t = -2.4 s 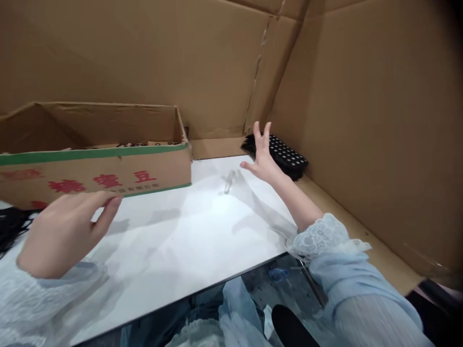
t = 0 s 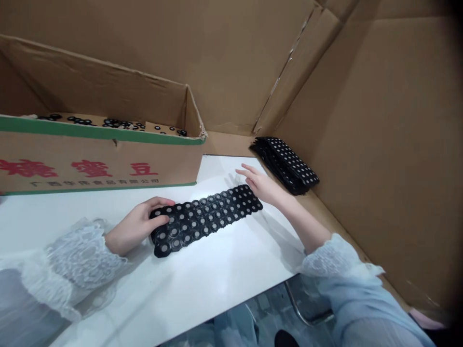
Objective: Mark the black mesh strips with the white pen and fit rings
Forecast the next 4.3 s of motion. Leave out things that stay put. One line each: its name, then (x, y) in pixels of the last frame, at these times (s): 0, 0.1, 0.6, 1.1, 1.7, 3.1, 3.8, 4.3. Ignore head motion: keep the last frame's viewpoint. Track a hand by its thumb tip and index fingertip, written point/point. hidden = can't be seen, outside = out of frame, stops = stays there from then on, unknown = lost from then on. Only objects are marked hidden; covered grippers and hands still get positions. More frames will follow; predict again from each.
white pen: (233, 180) (233, 180) (236, 179) (206, 191) (194, 197) (191, 200) (184, 216) (187, 205)
left hand: (173, 215)/(175, 204) (168, 214)/(171, 204) (162, 211)/(163, 202) (160, 209)/(158, 205) (157, 211)/(154, 208) (153, 207)/(148, 206) (153, 221)/(156, 206) (152, 210)/(149, 200)
right hand: (251, 180)/(238, 173) (244, 182)/(230, 177) (244, 180)/(244, 179) (186, 188)/(187, 191) (177, 194)/(168, 206) (173, 200)/(183, 216) (163, 208)/(171, 223) (170, 204)/(180, 221)

